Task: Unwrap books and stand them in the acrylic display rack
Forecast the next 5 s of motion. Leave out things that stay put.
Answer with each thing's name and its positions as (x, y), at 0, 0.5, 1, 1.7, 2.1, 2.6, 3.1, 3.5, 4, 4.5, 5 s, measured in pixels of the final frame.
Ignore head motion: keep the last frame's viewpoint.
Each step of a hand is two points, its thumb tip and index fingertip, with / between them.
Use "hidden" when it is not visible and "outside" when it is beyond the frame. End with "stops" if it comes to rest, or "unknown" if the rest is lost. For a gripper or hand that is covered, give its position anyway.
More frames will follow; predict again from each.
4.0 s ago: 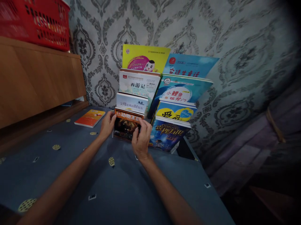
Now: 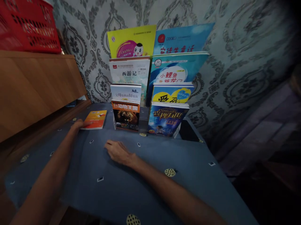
orange and yellow paperback book: (95, 119) (94, 129) (95, 135) (109, 150) (129, 162) (159, 176) (172, 181) (169, 181) (172, 181) (174, 183) (175, 184)
left hand: (94, 120)/(86, 123) (93, 134)/(84, 129) (92, 125)/(88, 124) (104, 136)/(100, 132) (119, 146)/(111, 144) (138, 157)/(132, 149) (142, 160)/(140, 156) (140, 173)/(143, 170) (144, 172)/(146, 167) (148, 179)/(148, 170) (149, 193)/(154, 179)
right hand: (108, 149)/(105, 151) (111, 148)/(106, 146) (121, 156)/(117, 155) (135, 158)/(132, 152) (154, 155)/(149, 149) (175, 149)/(167, 149) (173, 154)/(167, 153) (138, 178)/(133, 157) (156, 175)/(151, 155) (175, 171)/(169, 155) (182, 176)/(179, 163)

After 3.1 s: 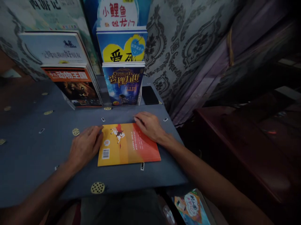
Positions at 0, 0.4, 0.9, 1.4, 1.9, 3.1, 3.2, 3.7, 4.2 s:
orange and yellow paperback book: (127, 144) (127, 144) (128, 144) (129, 145) (130, 144) (123, 161) (124, 161) (128, 153) (114, 141)
left hand: (103, 134)/(103, 130) (102, 145)/(106, 142) (105, 144)/(109, 138) (109, 149)/(110, 140) (111, 159)/(117, 146) (107, 200)/(113, 164) (109, 190)/(114, 164) (89, 161)/(101, 152) (104, 114)/(105, 117)
right hand: (133, 119)/(129, 120) (96, 152)/(92, 133) (118, 142)/(114, 126) (135, 133)/(132, 121) (141, 135)/(140, 126) (117, 141)/(114, 127) (118, 141)/(115, 128) (141, 127)/(122, 134) (130, 140)/(129, 124)

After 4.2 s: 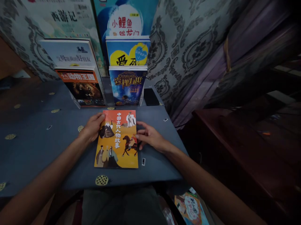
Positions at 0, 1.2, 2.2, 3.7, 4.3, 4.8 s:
orange and yellow paperback book: (118, 138) (121, 139) (116, 134) (118, 130) (118, 130) (114, 133)
left hand: (109, 113)/(109, 116) (107, 131)/(110, 124) (108, 159)/(124, 157) (133, 133)/(129, 129) (134, 134)/(130, 129) (101, 158)/(109, 134)
right hand: (133, 136)/(132, 123) (117, 120)/(115, 114) unknown

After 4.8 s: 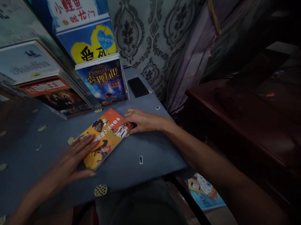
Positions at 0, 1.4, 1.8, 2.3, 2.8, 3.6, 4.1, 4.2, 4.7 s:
orange and yellow paperback book: (103, 137) (103, 129) (104, 129) (104, 129) (104, 129) (104, 132) (105, 134) (104, 134) (89, 132)
left hand: (95, 167)/(98, 140) (103, 156)/(104, 140) (110, 154)/(110, 140) (106, 151)/(109, 140) (107, 155)/(109, 142) (97, 120)/(97, 113) (91, 117)/(91, 117) (91, 117)/(90, 118) (61, 111)/(72, 110)
right hand: (128, 132)/(120, 128) (121, 113)/(115, 113) (117, 124)/(106, 125) (111, 132)/(103, 136) (113, 153)/(108, 159) (109, 126)/(111, 113) (111, 125)/(113, 112) (110, 125)/(113, 110) (92, 124)/(96, 119)

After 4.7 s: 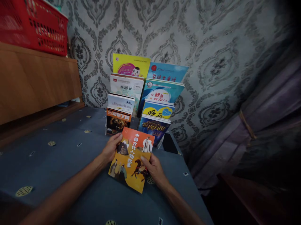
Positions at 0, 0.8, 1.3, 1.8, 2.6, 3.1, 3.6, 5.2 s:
orange and yellow paperback book: (131, 159) (123, 156) (122, 147) (123, 131) (118, 117) (118, 119) (122, 119) (118, 122)
left hand: (125, 134)/(126, 135) (108, 136)/(114, 145) (111, 139)/(111, 141) (110, 122)/(112, 124) (106, 111)/(108, 109) (107, 113)/(109, 112) (111, 111)/(112, 113) (112, 114)/(110, 116)
right hand: (140, 156)/(137, 151) (132, 172)/(129, 159) (131, 157)/(129, 146) (132, 139)/(131, 130) (129, 122)/(128, 114) (128, 124)/(128, 117) (130, 125)/(132, 118) (130, 130)/(132, 118)

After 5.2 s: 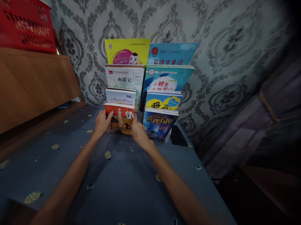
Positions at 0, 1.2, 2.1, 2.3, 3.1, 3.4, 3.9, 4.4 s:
left hand: (112, 112)/(111, 114) (113, 102)/(110, 107) (108, 111)/(110, 110) (108, 113)/(111, 112) (107, 114)/(111, 113) (107, 114)/(111, 113) (107, 114)/(109, 111) (103, 106)/(106, 102)
right hand: (133, 127)/(134, 114) (130, 122)/(133, 112) (129, 122)/(133, 111) (129, 123)/(133, 112) (129, 127)/(131, 118) (130, 127)/(131, 117) (129, 126)/(132, 117) (128, 120)/(134, 109)

